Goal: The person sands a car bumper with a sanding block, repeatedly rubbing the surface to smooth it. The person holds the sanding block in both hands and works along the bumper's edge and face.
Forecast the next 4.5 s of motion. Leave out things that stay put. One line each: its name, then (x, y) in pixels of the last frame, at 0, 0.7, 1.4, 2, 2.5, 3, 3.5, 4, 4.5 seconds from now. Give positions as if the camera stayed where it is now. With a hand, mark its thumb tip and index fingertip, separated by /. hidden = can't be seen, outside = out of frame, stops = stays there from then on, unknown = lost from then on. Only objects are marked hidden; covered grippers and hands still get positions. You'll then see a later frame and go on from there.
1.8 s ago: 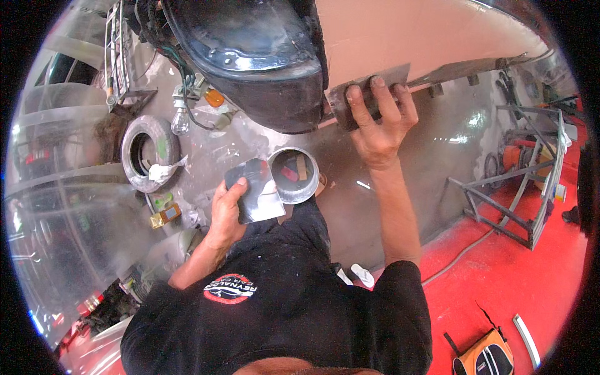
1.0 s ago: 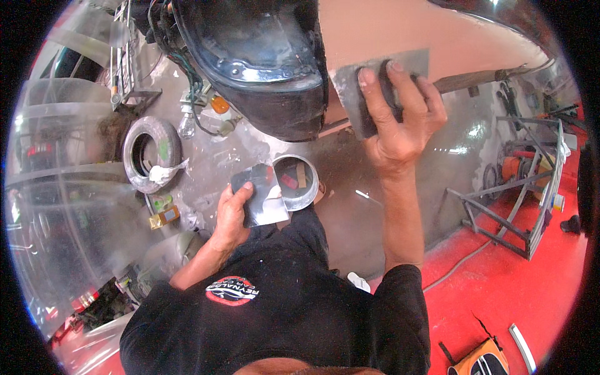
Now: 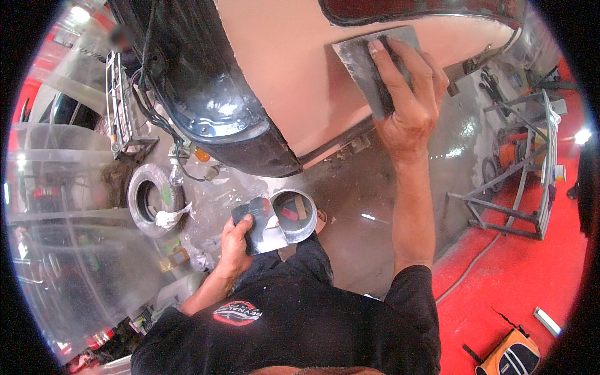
dull grey metal putty spreader: (380, 67) (372, 62) (353, 121) (353, 77) (346, 76) (347, 145) (393, 62) (384, 76) (382, 165)
shiny metal putty spreader with black grip: (260, 226) (259, 225) (261, 224) (263, 224) (262, 223) (261, 223) (263, 223) (262, 222) (268, 214)
right hand: (369, 79)/(374, 46) (362, 75)/(363, 40) (342, 133)/(341, 118) (348, 93)/(343, 57) (337, 92)/(334, 58) (348, 156)/(342, 136) (385, 73)/(390, 41) (378, 87)/(378, 59) (378, 175)/(382, 153)

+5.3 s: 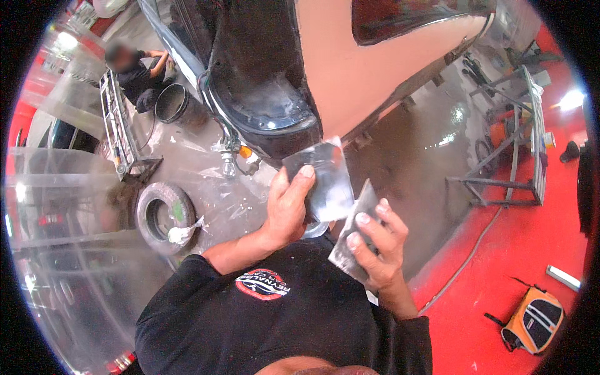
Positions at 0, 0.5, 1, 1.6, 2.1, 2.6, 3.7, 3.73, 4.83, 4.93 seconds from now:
dull grey metal putty spreader: (354, 232) (385, 207) (371, 188) (375, 95) (362, 78) (363, 95) (374, 69) (374, 69) (357, 81) (354, 81)
shiny metal putty spreader with black grip: (321, 182) (289, 160) (245, 140) (257, 214) (267, 218) (263, 216) (264, 218) stops
left hand: (310, 167)/(323, 155) (273, 145)/(296, 132) (216, 147)/(230, 119) (243, 209)/(245, 197) (252, 213)/(255, 200) (247, 210)/(252, 199) (249, 215)/(250, 204) (250, 214)/(251, 202) (257, 212)/(258, 198) (255, 212)/(257, 199)
right hand: (342, 252)/(342, 239) (383, 216)/(383, 191) (365, 200)/(370, 178) (372, 115)/(361, 84) (360, 98)/(344, 70) (355, 115)/(344, 92) (377, 90)/(361, 58) (376, 89)/(360, 58) (360, 105)/(341, 74) (356, 103)/(337, 71)

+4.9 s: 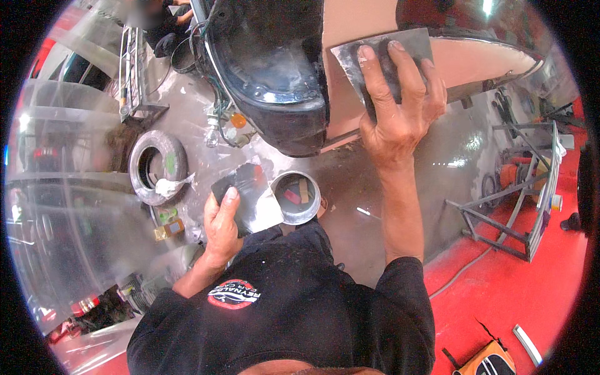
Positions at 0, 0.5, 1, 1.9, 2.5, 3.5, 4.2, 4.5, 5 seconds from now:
dull grey metal putty spreader: (382, 71) (373, 105) (427, 101) (420, 73) (405, 117) (429, 117) (364, 178) (433, 169) (435, 70)
shiny metal putty spreader with black grip: (247, 199) (247, 197) (253, 196) (255, 197) (258, 194) (258, 193) (268, 176) (227, 167) (207, 164)
left hand: (233, 190)/(240, 175) (232, 188)/(239, 175) (238, 186)/(245, 176) (241, 187)/(246, 174) (243, 180)/(249, 171) (246, 183)/(253, 171) (244, 158)/(265, 140) (206, 148)/(225, 134) (194, 145)/(210, 133)
right hand: (377, 98)/(363, 54) (352, 127)/(349, 102) (414, 119)/(424, 85) (414, 90)/(413, 58) (391, 127)/(395, 107) (425, 131)/(433, 104) (371, 199)/(364, 175) (422, 180)/(439, 152) (434, 94)/(453, 33)

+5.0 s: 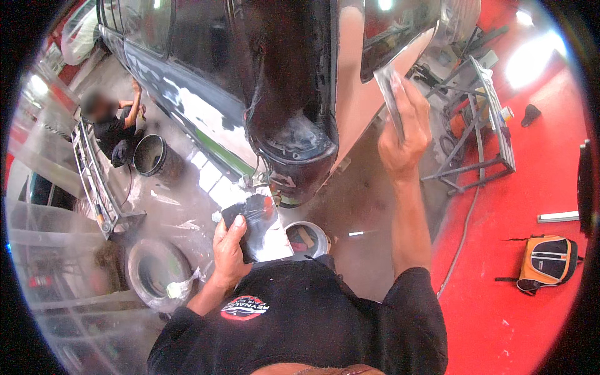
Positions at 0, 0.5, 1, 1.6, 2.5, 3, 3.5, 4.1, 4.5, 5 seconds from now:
dull grey metal putty spreader: (389, 101) (366, 32) (337, 57) (336, 100) (341, 128) (347, 153) (350, 121) (336, 67) (331, 54) (330, 97)
shiny metal putty spreader with black grip: (258, 228) (272, 242) (286, 251) (285, 249) (288, 248) (291, 246) stops
left hand: (241, 217)/(249, 204) (254, 235)/(260, 220) (267, 246)/(272, 231) (263, 244)/(266, 229) (266, 240)/(268, 227) (269, 239)/(272, 225) (271, 241)/(273, 227) stops
right hand: (391, 113)/(393, 80) (382, 40)/(376, 8) (362, 63)/(354, 31) (357, 105)/(342, 84) (355, 132)/(345, 114) (357, 156)/(353, 138) (357, 124)/(357, 102) (356, 73)/(350, 46) (355, 58)/(352, 28) (346, 104)/(339, 80)

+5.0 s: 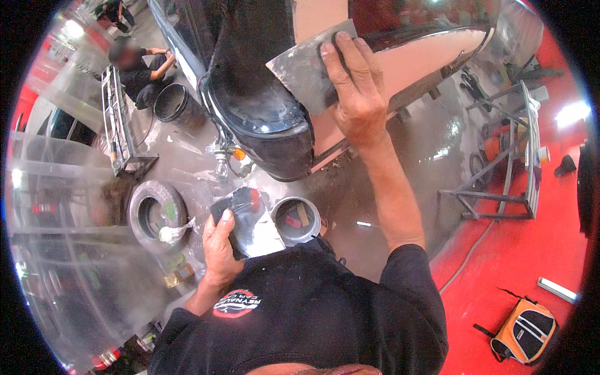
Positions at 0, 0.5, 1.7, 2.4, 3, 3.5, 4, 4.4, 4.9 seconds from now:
dull grey metal putty spreader: (314, 67) (314, 92) (342, 117) (334, 136) (333, 64) (296, 15) (312, 96) (322, 128) (365, 76)
right hand: (338, 80)/(324, 48) (335, 103)/(326, 76) (343, 125)/(346, 98) (341, 143)/(338, 120) (346, 73)/(337, 40) (331, 16)/outside (324, 111)/(315, 81) (337, 139)/(330, 112) (374, 87)/(372, 60)

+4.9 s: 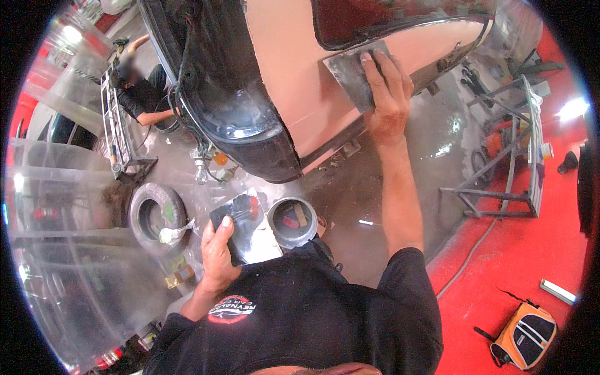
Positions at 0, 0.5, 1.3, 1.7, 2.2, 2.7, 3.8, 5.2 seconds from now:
dull grey metal putty spreader: (359, 74) (348, 80) (331, 74) (331, 119) (401, 60) (383, 95) (364, 105) (345, 192)
shiny metal putty spreader with black grip: (246, 229) (247, 228) (248, 228) (250, 227) (251, 223) hidden (230, 224) (268, 213)
right hand: (368, 85)/(365, 57) (357, 91)/(352, 65) (343, 83)/(338, 57) (340, 126)/(336, 106) (405, 80)/(407, 51) (384, 112)/(389, 80) (364, 112)/(366, 85) (342, 207)/(335, 189)

